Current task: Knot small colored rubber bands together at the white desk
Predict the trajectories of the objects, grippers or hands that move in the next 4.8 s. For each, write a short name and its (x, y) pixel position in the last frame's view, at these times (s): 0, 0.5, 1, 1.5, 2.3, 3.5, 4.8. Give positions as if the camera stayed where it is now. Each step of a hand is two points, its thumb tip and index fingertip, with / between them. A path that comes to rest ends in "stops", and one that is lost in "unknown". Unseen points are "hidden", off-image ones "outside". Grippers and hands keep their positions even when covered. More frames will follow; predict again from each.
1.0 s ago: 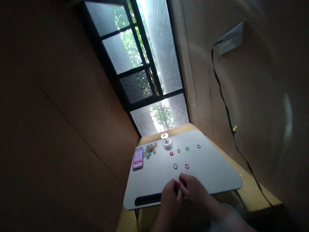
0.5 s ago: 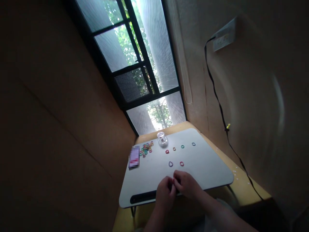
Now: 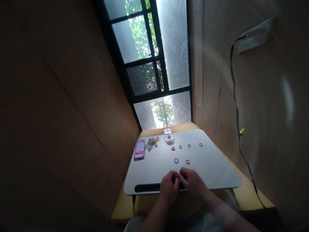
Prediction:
red rubber band: (179, 175) (178, 174) (177, 174) (179, 175) (179, 171) (173, 147) (172, 147)
left hand: (178, 177)/(180, 179) (176, 175)/(179, 177) (177, 174)/(179, 175) (178, 175)/(178, 176) (178, 172)/(178, 172) (172, 146)/(171, 146) (158, 153)/(153, 149)

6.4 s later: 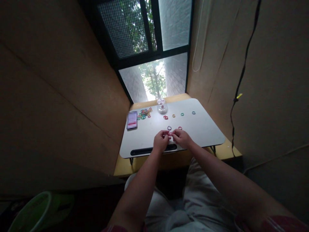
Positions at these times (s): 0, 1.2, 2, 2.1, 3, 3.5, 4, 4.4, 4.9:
left hand: (169, 135)/(169, 132) (170, 137)/(171, 138) stops

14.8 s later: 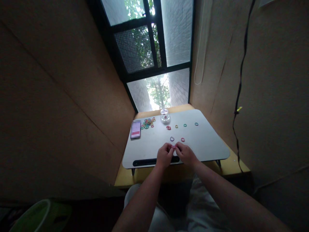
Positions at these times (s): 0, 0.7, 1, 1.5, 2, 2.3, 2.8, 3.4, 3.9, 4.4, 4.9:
pink rubber band: (174, 148) (174, 145) (175, 146) (182, 132) (183, 136) stops
reddish-pink rubber band: hidden hidden hidden hidden hidden hidden hidden hidden hidden (153, 138) (153, 146)
left hand: (174, 147)/(173, 149) (174, 146)/(174, 150) (176, 147)/(175, 150) (173, 147)/(171, 152) (171, 148)/(169, 152) (171, 148)/(169, 152) (171, 147)/(169, 151) (161, 132)/(156, 127) (160, 131)/(156, 128) (154, 138)/(155, 138) (153, 145)/(153, 146)
right hand: (175, 147)/(177, 151) (176, 146)/(175, 147) (176, 145)/(176, 148) (181, 131)/(184, 134) (182, 136)/(185, 137) (184, 136)/(186, 136) (188, 136)/(188, 137) (187, 137)/(186, 139) stops

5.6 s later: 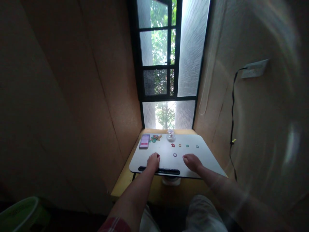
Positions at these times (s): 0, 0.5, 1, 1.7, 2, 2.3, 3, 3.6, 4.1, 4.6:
reddish-pink rubber band: (158, 157) (174, 159) (176, 163) (178, 165) stops
left hand: (159, 158)/(159, 157) (174, 161)/(174, 160) (177, 164)/(175, 163) (177, 166)/(176, 167) stops
right hand: (184, 158)/(185, 163) (179, 163)/(175, 159) (178, 165)/(178, 167) stops

